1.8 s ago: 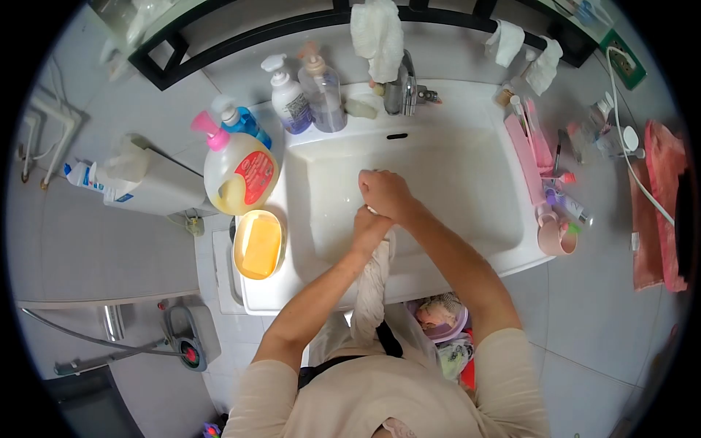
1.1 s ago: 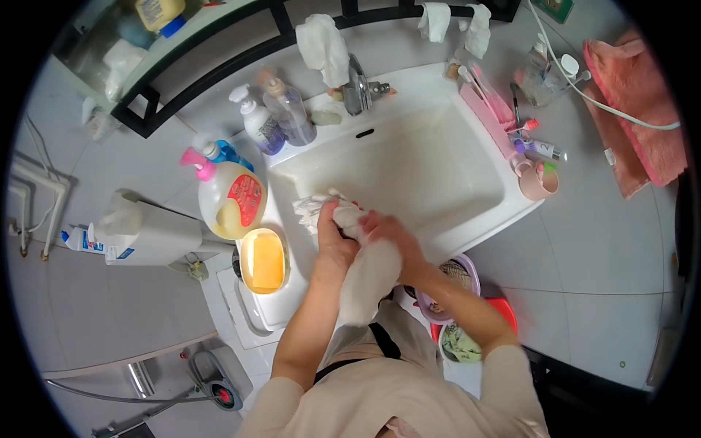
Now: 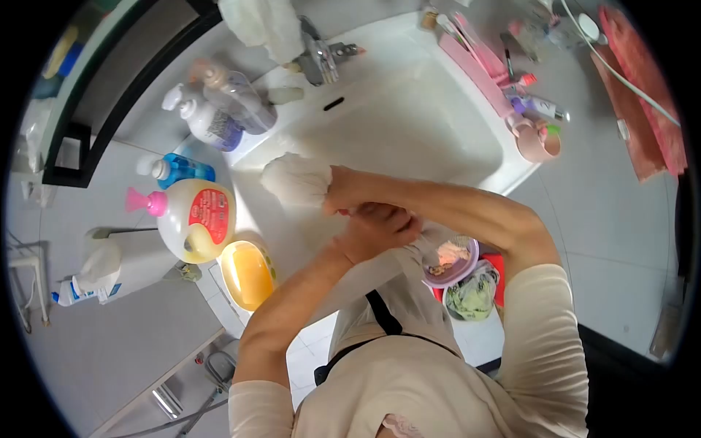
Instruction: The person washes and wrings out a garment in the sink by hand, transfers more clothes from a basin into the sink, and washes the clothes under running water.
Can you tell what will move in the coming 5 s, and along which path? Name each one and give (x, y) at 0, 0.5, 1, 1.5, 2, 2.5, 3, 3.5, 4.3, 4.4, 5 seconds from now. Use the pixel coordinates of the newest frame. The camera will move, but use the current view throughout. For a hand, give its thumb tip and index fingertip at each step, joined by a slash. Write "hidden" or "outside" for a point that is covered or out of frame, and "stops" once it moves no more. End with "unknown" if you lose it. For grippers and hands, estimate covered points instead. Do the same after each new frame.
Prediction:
white garment: (329, 197) (439, 250) (487, 280) (465, 259) (465, 259) (465, 259) hidden hidden hidden hidden hidden
left hand: (406, 225)/(416, 221) (445, 258)/(455, 256) (476, 290)/(489, 286) (449, 257)/(451, 245) (341, 242)/(337, 241) (337, 235)/(340, 225) (337, 232)/(338, 224) (336, 225)/(339, 219) (335, 230)/(340, 218) stops
right hand: (330, 210)/(331, 206) (394, 198)/(406, 195) (489, 249)/(482, 252) (473, 231)/(471, 224) (366, 187)/(368, 178) (367, 171)/(368, 167) (373, 176)/(375, 177) (379, 171)/(380, 171) stops

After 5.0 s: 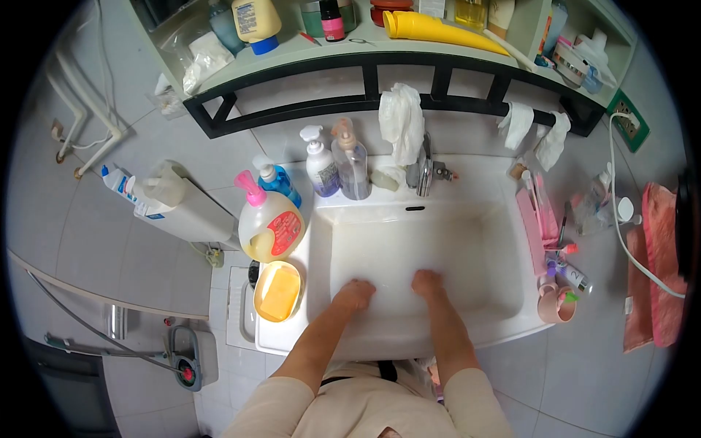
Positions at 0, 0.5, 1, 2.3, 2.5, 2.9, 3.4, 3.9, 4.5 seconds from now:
left hand: (359, 301)/(367, 296) (362, 306)/(368, 295) (361, 299)/(366, 294) (355, 291)/(356, 277) (355, 292)/(356, 281) stops

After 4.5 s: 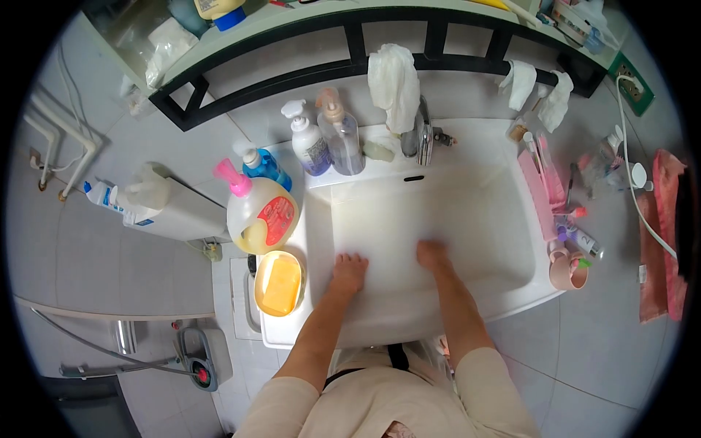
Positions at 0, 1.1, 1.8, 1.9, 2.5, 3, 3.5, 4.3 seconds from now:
left hand: (354, 275)/(361, 262) (360, 302)/(357, 298) (350, 312)/(342, 316) (349, 310)/(342, 314) stops
right hand: (424, 252)/(424, 251) (440, 284)/(444, 287) (441, 291)/(445, 293) stops

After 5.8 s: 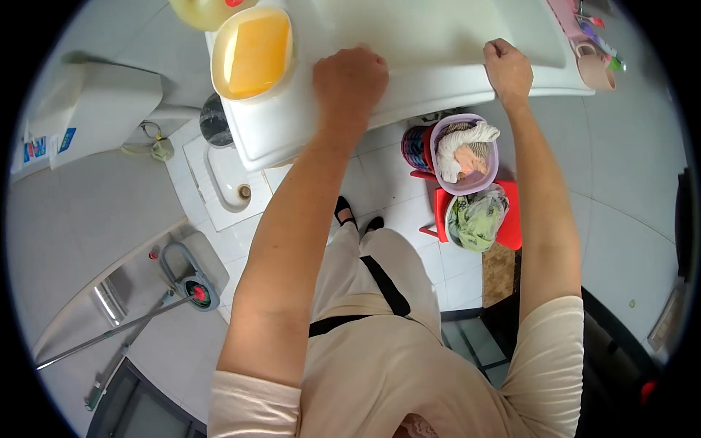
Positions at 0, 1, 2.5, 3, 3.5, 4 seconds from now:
left hand: (375, 56)/(364, 64) (376, 54)/(367, 63) (376, 51)/(365, 57) (385, 48)/(372, 51) (404, 90)/(392, 78) (397, 63)/(378, 77)
right hand: (491, 45)/(488, 49) (493, 43)/(491, 47) (503, 45)/(499, 49) (514, 75)/(518, 65) (509, 70)/(510, 67) (508, 51)/(508, 54)

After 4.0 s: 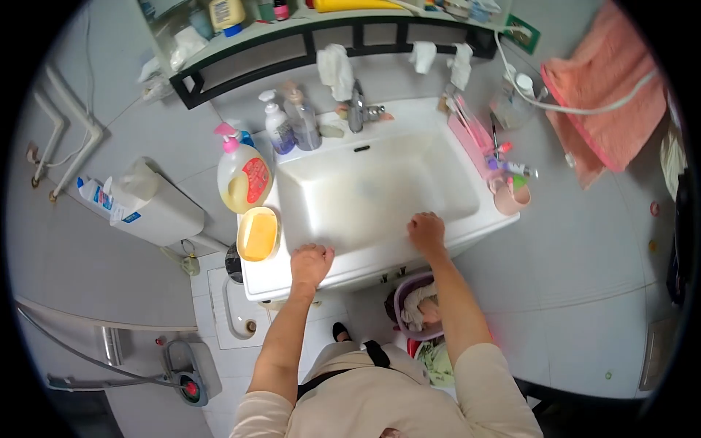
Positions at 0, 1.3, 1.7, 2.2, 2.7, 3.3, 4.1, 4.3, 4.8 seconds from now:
left hand: (330, 249)/(322, 258) (323, 242)/(321, 246) (323, 242)/(321, 246) (324, 242)/(320, 245) (324, 242)/(320, 245) (323, 242)/(320, 245) (324, 243)/(321, 245) (324, 243)/(321, 245) (334, 250)/(332, 246)

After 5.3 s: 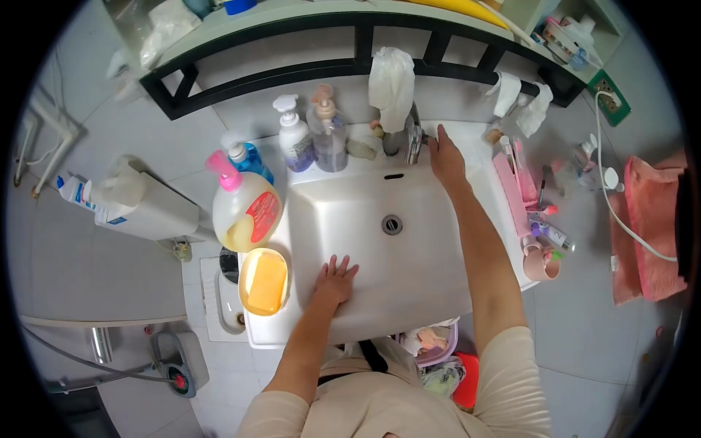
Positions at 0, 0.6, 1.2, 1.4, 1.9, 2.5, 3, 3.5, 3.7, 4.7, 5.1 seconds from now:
basin of green patterned clothes: (442, 378) (442, 378) (442, 378) (442, 378) (442, 378) (442, 378) (442, 378) (442, 378) (442, 378) (438, 403) (480, 387)
left hand: (348, 281)/(355, 265) (370, 281)/(362, 250) (377, 237)/(366, 215) (374, 231)/(366, 213) (375, 226)/(368, 206) (376, 224)/(370, 205) (376, 249)/(371, 241) (420, 332)/(429, 322) (435, 367)/(442, 362) (410, 390)/(415, 384) (441, 371)/(447, 360)
right hand: (432, 141)/(439, 129) (385, 244)/(391, 223) (384, 245)/(390, 223) (383, 243)/(392, 220) (384, 239)/(397, 216) (387, 237)/(402, 214) (416, 261)/(418, 247) (465, 382)/(471, 374) (451, 404)/(453, 406) (452, 422)/(452, 421) (506, 412)/(507, 415)

